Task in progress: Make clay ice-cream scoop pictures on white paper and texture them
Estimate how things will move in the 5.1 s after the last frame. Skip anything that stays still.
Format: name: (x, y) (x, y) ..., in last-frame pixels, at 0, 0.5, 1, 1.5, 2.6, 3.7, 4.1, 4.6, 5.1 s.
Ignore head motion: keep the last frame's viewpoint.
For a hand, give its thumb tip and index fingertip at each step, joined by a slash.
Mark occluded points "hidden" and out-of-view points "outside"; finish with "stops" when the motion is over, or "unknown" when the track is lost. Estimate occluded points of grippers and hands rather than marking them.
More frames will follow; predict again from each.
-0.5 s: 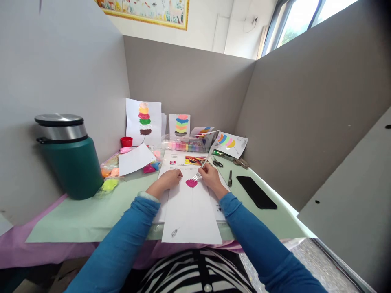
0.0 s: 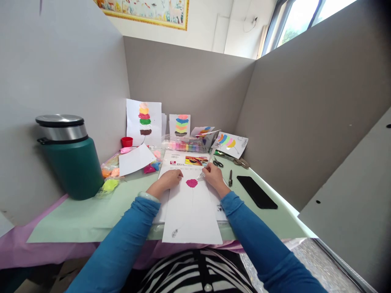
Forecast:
metal fork: (206, 165) (206, 165) (204, 164) (202, 165) (198, 164) (183, 157) (179, 160) (172, 160) (186, 163)
left hand: (179, 177)/(182, 177) (178, 177)/(181, 177) (179, 177)/(182, 177) (179, 177)/(182, 177) (178, 177)/(182, 177) (180, 177)/(182, 177) (186, 176)/(191, 167) (186, 171)/(187, 170) (191, 174)/(194, 176)
right hand: (204, 169)/(205, 171) (203, 171)/(204, 172) (202, 171)/(204, 173) (199, 173)/(201, 174) (197, 174)/(198, 174) (186, 167)/(185, 167) (185, 168)/(184, 169) (207, 176)/(205, 172) (206, 177)/(204, 174)

